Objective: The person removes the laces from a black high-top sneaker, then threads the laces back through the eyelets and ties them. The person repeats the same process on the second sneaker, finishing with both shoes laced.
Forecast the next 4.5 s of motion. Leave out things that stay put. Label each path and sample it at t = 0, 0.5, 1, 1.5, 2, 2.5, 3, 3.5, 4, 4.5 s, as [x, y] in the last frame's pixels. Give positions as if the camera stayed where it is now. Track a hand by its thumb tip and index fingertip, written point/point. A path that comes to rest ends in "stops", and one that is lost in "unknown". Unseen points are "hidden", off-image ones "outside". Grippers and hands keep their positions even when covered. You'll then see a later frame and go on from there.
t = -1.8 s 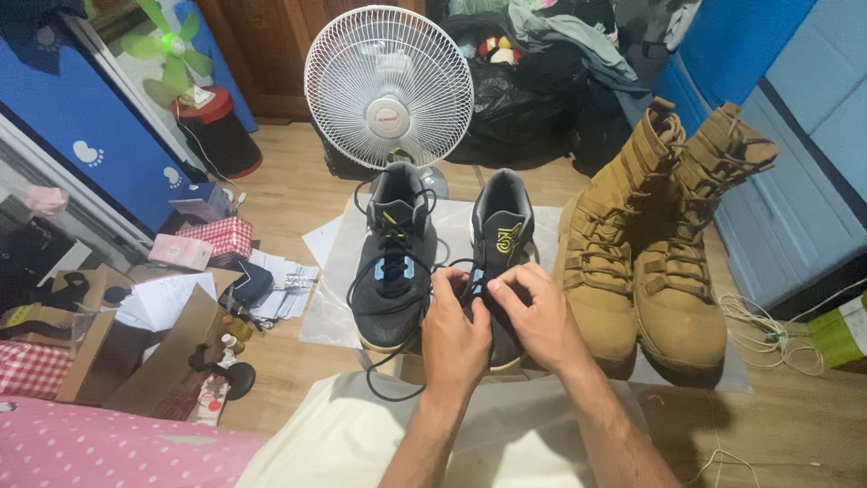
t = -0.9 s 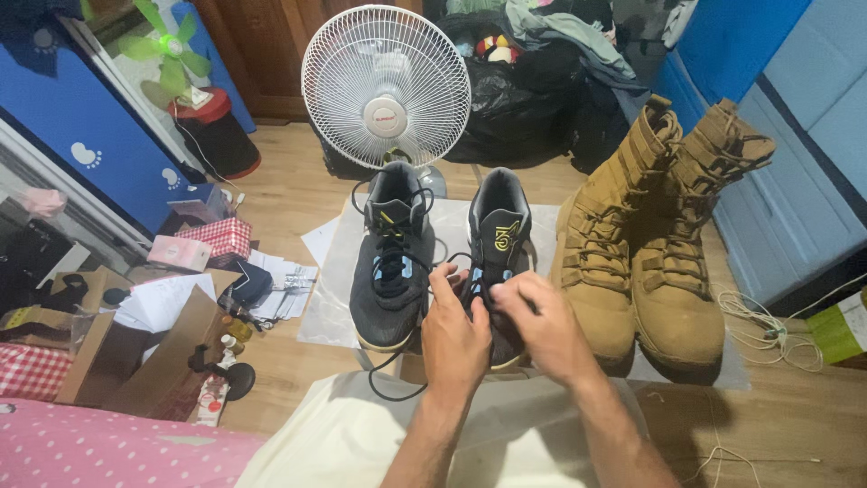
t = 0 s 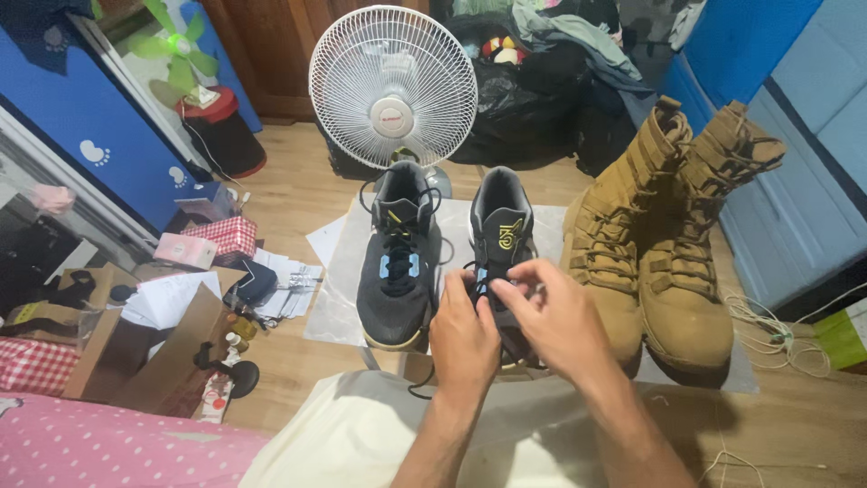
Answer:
black shoelace: [488, 285] [494, 298] [505, 318] [492, 292] [505, 306] [493, 301] [511, 318] [523, 300] [512, 291] [503, 277]
left hand: [481, 297]/[470, 276] [481, 299]/[471, 281] [478, 297]/[470, 278] [478, 298]/[474, 275] [477, 296]/[472, 273] [478, 297]/[471, 274] [479, 295]/[470, 277] [484, 298]/[471, 276] [513, 304]/[504, 292] [506, 297]/[508, 282]
right hand: [501, 289]/[513, 282] [510, 317]/[511, 319] [543, 355]/[553, 376] [483, 288]/[491, 288] [508, 376]/[516, 371] [485, 304]/[498, 314] [531, 302]/[529, 313] [562, 212]/[580, 180] [531, 276]/[537, 242] [506, 278]/[504, 245]

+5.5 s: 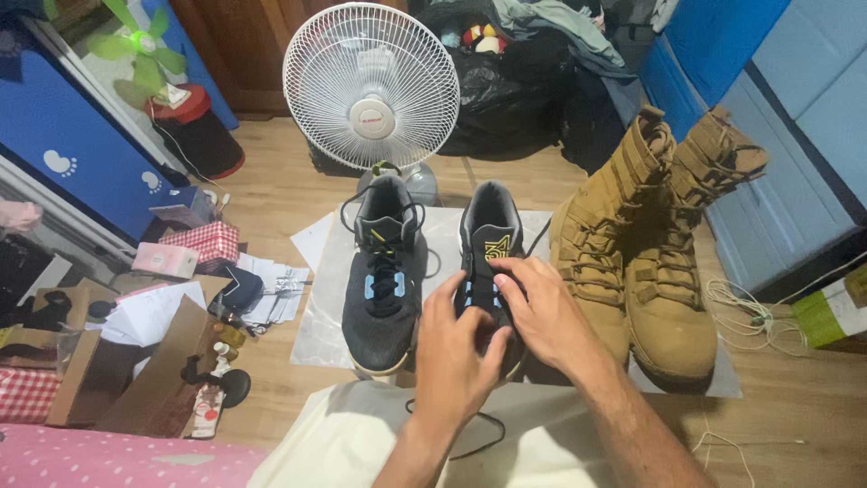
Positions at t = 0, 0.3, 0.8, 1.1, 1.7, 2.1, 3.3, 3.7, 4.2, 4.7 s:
black shoelace: [486, 309] [487, 304] [481, 318] [482, 304] [472, 330] [483, 300] [482, 303] [448, 366] [479, 313] [480, 308]
left hand: [504, 336]/[486, 326] [500, 334]/[493, 325] [502, 344]/[483, 323] [487, 317]/[478, 314] [474, 364]/[457, 345] [485, 313]/[477, 302] [484, 312]/[476, 302] [450, 383]/[447, 384] [493, 318]/[478, 309] [486, 324]/[479, 321]

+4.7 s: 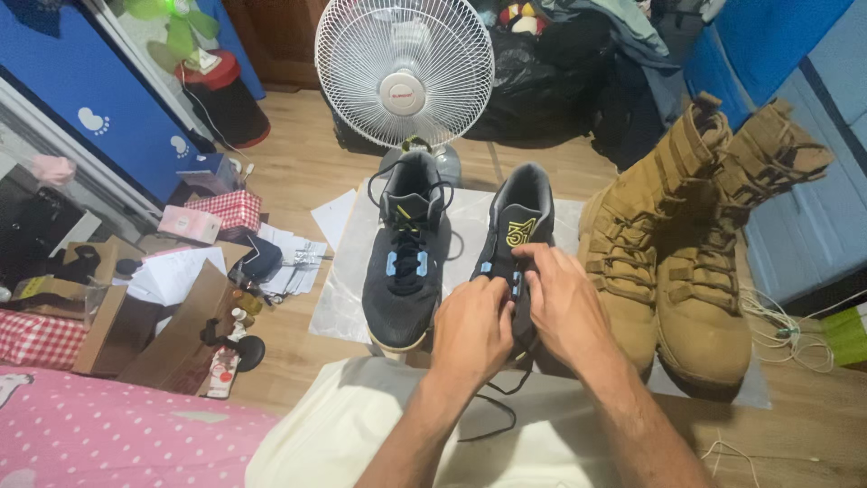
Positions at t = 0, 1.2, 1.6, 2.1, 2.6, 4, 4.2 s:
black shoelace: [504, 291] [492, 294] [492, 294] [491, 292] [501, 313] [494, 311] [505, 338]
left hand: [509, 308]/[502, 305] [481, 295]/[494, 262] [485, 296]/[494, 265] [485, 298]/[494, 265] [488, 299]/[495, 264] [488, 299]/[489, 263] [483, 298]/[487, 261]
right hand: [531, 273]/[520, 252] [496, 297]/[499, 293] [491, 295]/[501, 288] [495, 291]/[501, 291] [496, 314]/[511, 318] [497, 303]/[505, 303] [523, 396]/[534, 390]

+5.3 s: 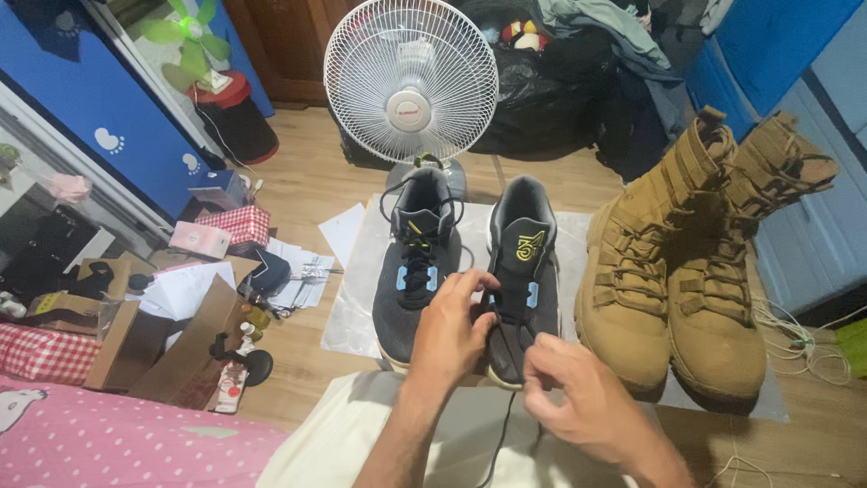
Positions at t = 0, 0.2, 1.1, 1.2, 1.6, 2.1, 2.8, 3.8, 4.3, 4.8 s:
black shoelace: [522, 339] [516, 332] [496, 314] [498, 311] [498, 305] [497, 305] [493, 299] [547, 352] [516, 336] [480, 311]
left hand: [493, 315]/[492, 281] [495, 314]/[493, 280] [491, 313]/[498, 275] [490, 308]/[503, 277] [493, 301]/[493, 275] [483, 303]/[496, 272] [489, 281]/[485, 278] [505, 320]/[509, 296] [490, 309]/[487, 301] [418, 259]/[419, 246]
right hand: [531, 384]/[537, 378] [518, 335]/[534, 339] [501, 314]/[507, 309] [500, 314]/[508, 305] [501, 308]/[504, 307] [500, 310]/[504, 306] [498, 310]/[503, 306] [646, 224]/[642, 220] [546, 297]/[536, 276] [525, 317]/[523, 309]

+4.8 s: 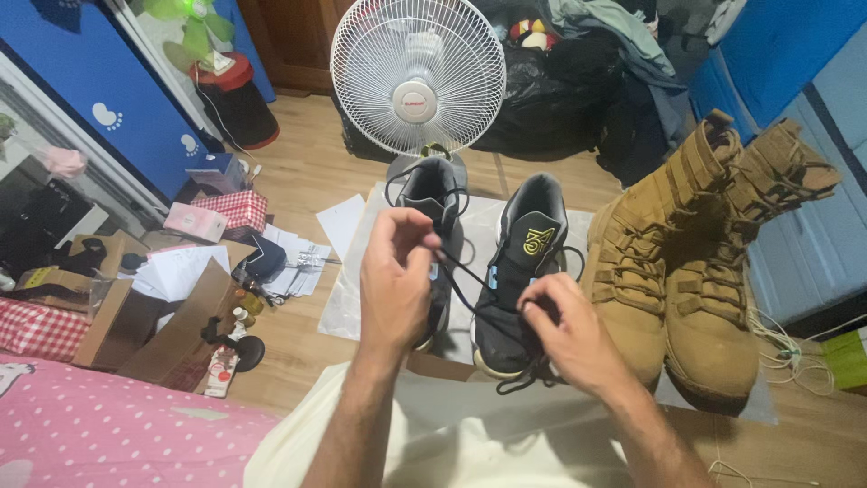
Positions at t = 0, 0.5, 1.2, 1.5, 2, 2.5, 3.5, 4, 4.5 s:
black sneaker with yellow KD logo: [520, 277] [523, 278] [532, 276] [529, 280] [535, 277] [535, 277] [535, 281] [535, 274] [541, 271]
black shoelace: [485, 301] [566, 299] [586, 304] [595, 303] [569, 234] [507, 228] [514, 194] [537, 255] [550, 277]
left hand: [426, 245]/[428, 232] [521, 323]/[519, 313] [524, 322]/[511, 277] [534, 364]/[536, 347] [546, 292]/[568, 266] [450, 166]/[485, 192] [513, 223]/[506, 222] [532, 273]/[529, 259] [532, 296]/[536, 274]
right hand: [528, 309]/[526, 302] [636, 228]/[609, 246] [631, 231]/[609, 226] [662, 214]/[639, 205] [603, 184]/[577, 175] [564, 253]/[555, 254] [551, 194]/[550, 180] [557, 210]/[542, 190] [568, 272]/[581, 256]

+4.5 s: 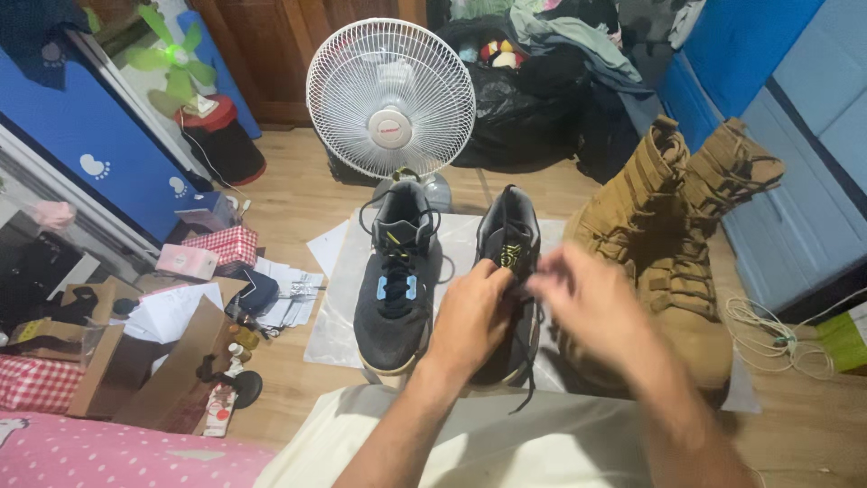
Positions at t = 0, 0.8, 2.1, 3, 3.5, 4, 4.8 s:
black shoelace: [520, 291] [540, 207] [509, 221] [513, 204] [506, 223] [500, 244] [498, 229]
left hand: [505, 311]/[505, 289] [540, 178]/[542, 158] [514, 209]/[503, 189] [505, 194]/[496, 191] [508, 219]/[509, 216] [494, 231]/[511, 222] [497, 225]/[497, 199]
right hand: [536, 285]/[548, 269] [531, 211]/[533, 174] [517, 219]/[515, 194] [523, 186]/[526, 179] [529, 220]/[525, 193] [524, 267]/[527, 241] [528, 221]/[529, 216]

